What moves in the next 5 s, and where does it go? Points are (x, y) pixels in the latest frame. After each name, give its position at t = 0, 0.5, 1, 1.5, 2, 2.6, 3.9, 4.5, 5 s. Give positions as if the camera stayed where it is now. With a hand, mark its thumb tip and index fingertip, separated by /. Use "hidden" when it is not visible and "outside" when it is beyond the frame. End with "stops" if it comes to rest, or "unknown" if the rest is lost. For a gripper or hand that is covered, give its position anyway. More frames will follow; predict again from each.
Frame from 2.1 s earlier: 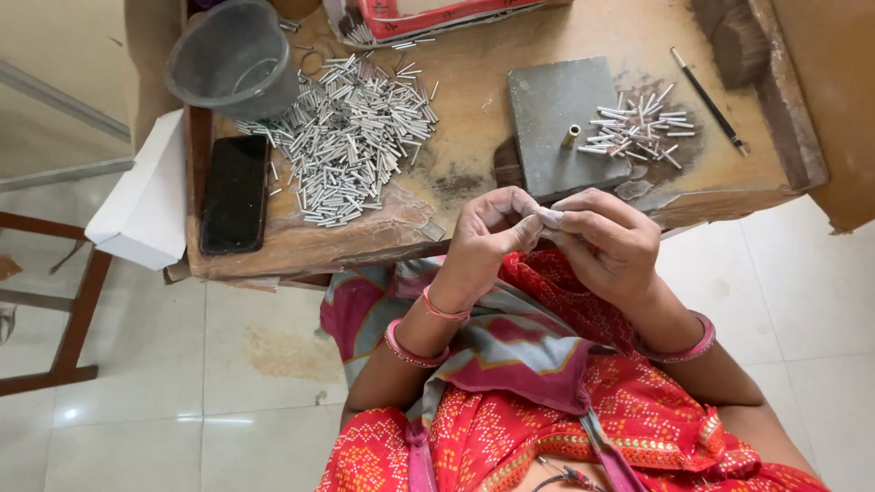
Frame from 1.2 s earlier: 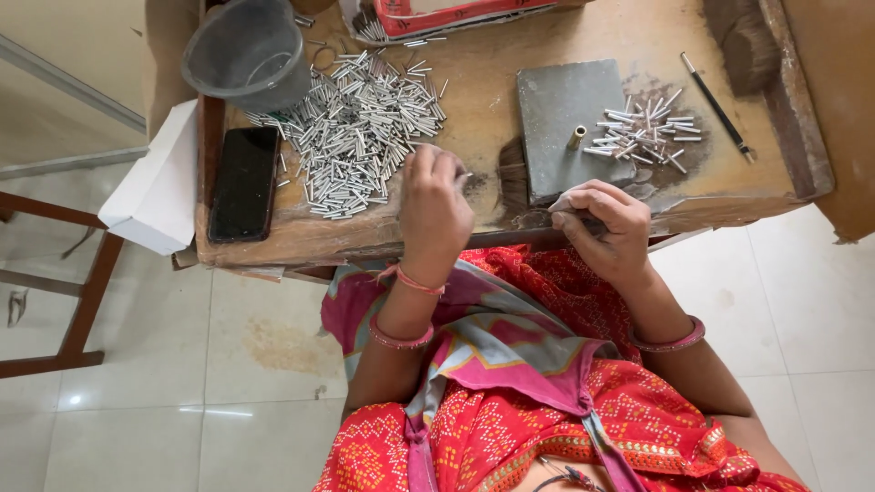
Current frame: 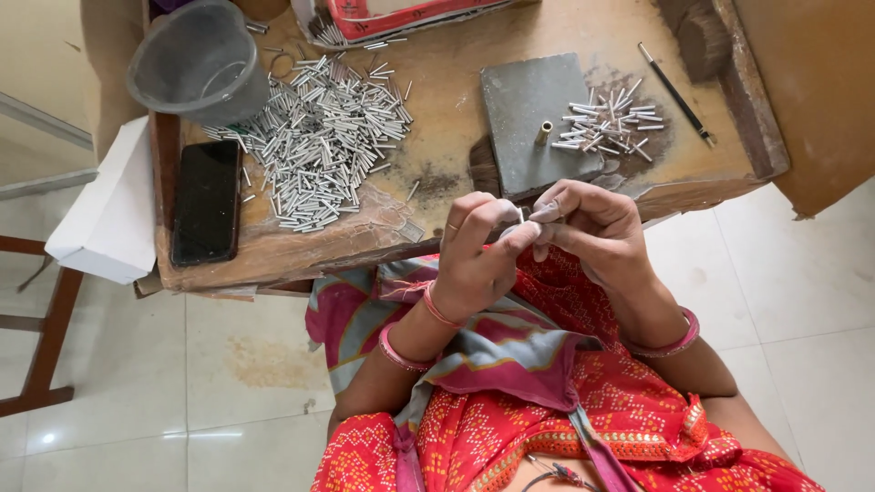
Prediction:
small silver tube: (521, 216) (537, 220) (537, 219) (546, 224) (544, 223) (551, 233) (549, 238) hidden hidden
left hand: (520, 237)/(532, 223) (531, 227)/(522, 222) (531, 226)/(524, 222) (535, 229)/(527, 224) (541, 229)/(529, 224) (546, 229)/(535, 233) (545, 237)/(531, 238) (552, 244)/(537, 246) (553, 248)/(537, 249)
right hand: (547, 233)/(545, 224) (560, 221)/(557, 214) (550, 219)/(551, 210) (552, 223)/(552, 207) (550, 227)/(563, 212) (554, 232)/(568, 227) (554, 242)/(562, 237) (560, 247)/(571, 243) (557, 252)/(567, 245)

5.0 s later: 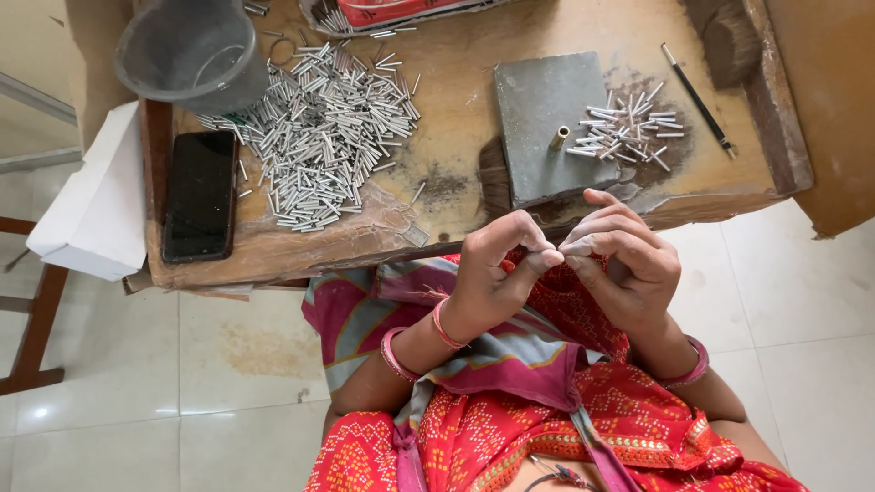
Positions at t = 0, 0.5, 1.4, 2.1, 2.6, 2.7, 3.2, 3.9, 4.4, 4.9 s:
small brown paper strip: hidden hidden hidden hidden (486, 166) (495, 164) (530, 199) (508, 163) (502, 163) (497, 163)
left hand: (559, 253)/(542, 253) (567, 310)/(545, 299) (496, 161)/(495, 136) (479, 143)/(477, 135) (483, 174)/(478, 166) (483, 173)/(480, 164) (520, 197)/(520, 194) (494, 168)/(488, 169) (461, 172)/(469, 153) (486, 172)/(482, 154)
right hand: (562, 258)/(573, 251) (577, 309)/(579, 299) (606, 130)/(610, 133) (493, 162)/(493, 150) (497, 168)/(497, 153) (509, 163)/(512, 148) (544, 199)/(531, 195) (522, 167)/(521, 155) (496, 171)/(494, 161) (513, 162)/(517, 153)

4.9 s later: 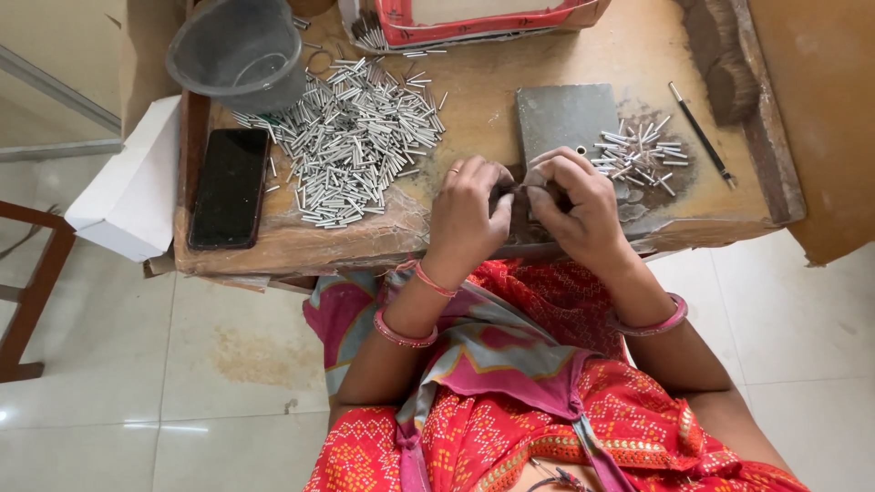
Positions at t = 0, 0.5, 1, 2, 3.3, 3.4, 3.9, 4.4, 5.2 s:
small brown paper strip: (520, 189) (551, 214) (588, 202) hidden (590, 199) (596, 206) (574, 230) (566, 239) (562, 232)
left hand: (506, 197)/(504, 180) (541, 213)/(537, 211) (583, 175)/(585, 148) (567, 192)/(560, 177) (590, 211)/(581, 187) (590, 212)/(582, 201) (557, 226)/(549, 228) (549, 234)/(547, 235) (525, 216)/(537, 207)
right hand: (534, 189)/(539, 181) (550, 228)/(555, 210) (600, 200)/(601, 197) (582, 177)/(574, 165) (613, 188)/(609, 186) (614, 199)/(610, 193) (591, 242)/(603, 220) (578, 239)/(585, 232) (578, 232)/(577, 229)

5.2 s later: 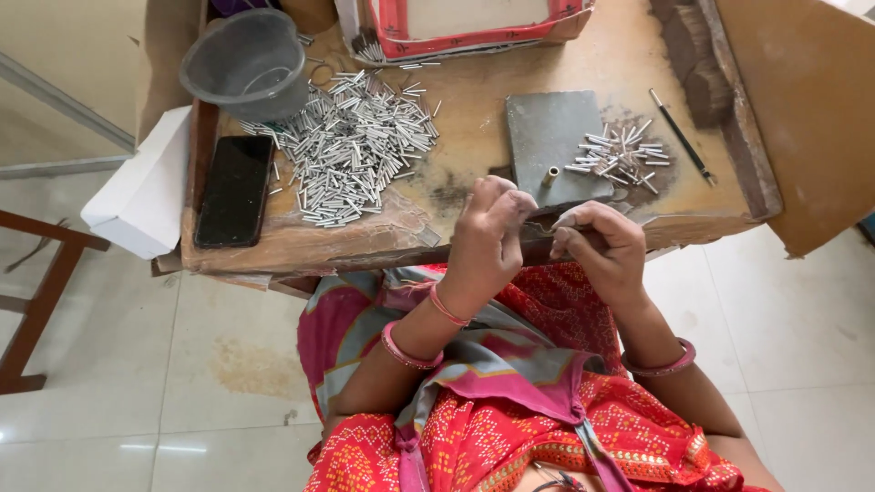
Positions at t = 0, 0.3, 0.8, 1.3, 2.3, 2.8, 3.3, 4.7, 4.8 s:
small brown paper strip: (550, 231) (565, 232) (569, 240) (573, 247) (577, 242) (568, 251) (566, 248) hidden hidden
left hand: (514, 214)/(524, 205) (553, 231)/(558, 224) (557, 260)/(569, 235) (557, 251)/(549, 242) (551, 247)/(539, 243) (556, 250)/(551, 253) (558, 255)/(546, 249) (544, 243)/(534, 239) (538, 237)/(529, 235)
right hand: (564, 230)/(563, 227) (582, 228)/(569, 229) (581, 258)/(570, 243) (588, 253)/(588, 246) (576, 250)/(581, 216) (573, 250)/(575, 237) (569, 247)/(577, 241) (552, 238)/(558, 235) (564, 231)/(572, 231)

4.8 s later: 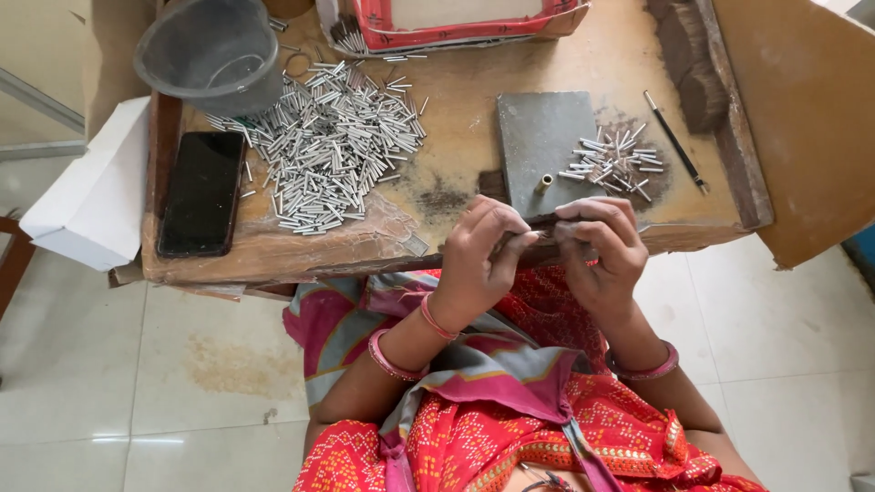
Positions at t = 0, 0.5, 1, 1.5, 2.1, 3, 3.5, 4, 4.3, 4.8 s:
left hand: (530, 234)/(521, 233) (538, 244)/(530, 252) (528, 229)/(524, 245) (644, 403)/(669, 402) (612, 418)/(674, 444) (501, 217)/(506, 165) (485, 168)/(501, 147) (483, 201)/(488, 193) (490, 214)/(490, 202) (510, 238)/(518, 198)
right hand: (557, 227)/(566, 227) (545, 248)/(556, 239) (548, 246)/(547, 222) (620, 207)/(618, 211) (628, 202)/(631, 203) (572, 177)/(581, 159) (532, 193)/(531, 184) (504, 215)/(505, 201) (504, 216)/(503, 203) (536, 227)/(533, 219)

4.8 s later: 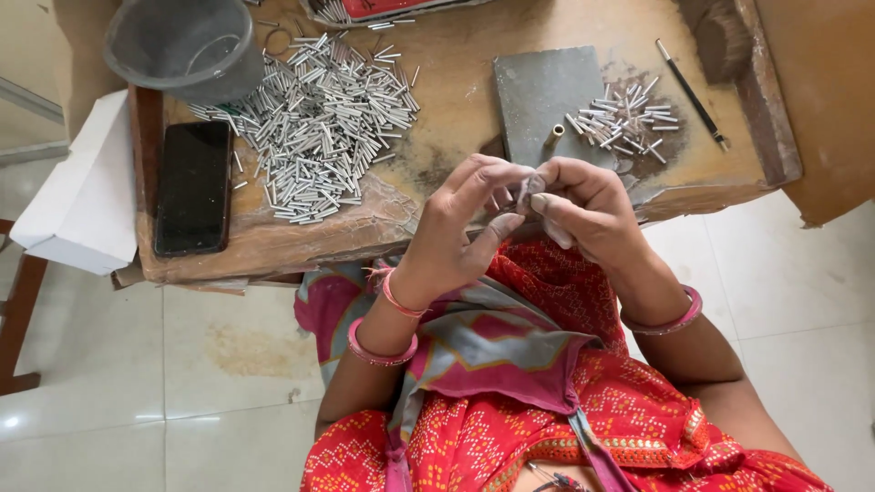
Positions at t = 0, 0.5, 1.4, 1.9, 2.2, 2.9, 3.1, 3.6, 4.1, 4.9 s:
small brown paper strip: (525, 195) (534, 216) (499, 203) (508, 220) (506, 219) (540, 209) (535, 212) (558, 227) (556, 229) (562, 218)
left hand: (510, 215)/(518, 171) (520, 214)/(520, 210) (487, 200)/(486, 200) (406, 162)/(408, 154) (393, 163)/(397, 155) (526, 219)/(534, 207) (530, 229)/(536, 213) (532, 229)/(532, 223) (540, 234)/(526, 227) (544, 226)/(530, 220)
right hand: (542, 199)/(538, 190) (538, 213)/(550, 211) (497, 218)/(502, 190) (518, 210)/(523, 203) (517, 210)/(522, 203) (556, 208)/(544, 208) (558, 216)/(545, 210) (574, 229)/(574, 224) (572, 228)/(569, 226) (568, 227)/(568, 203)

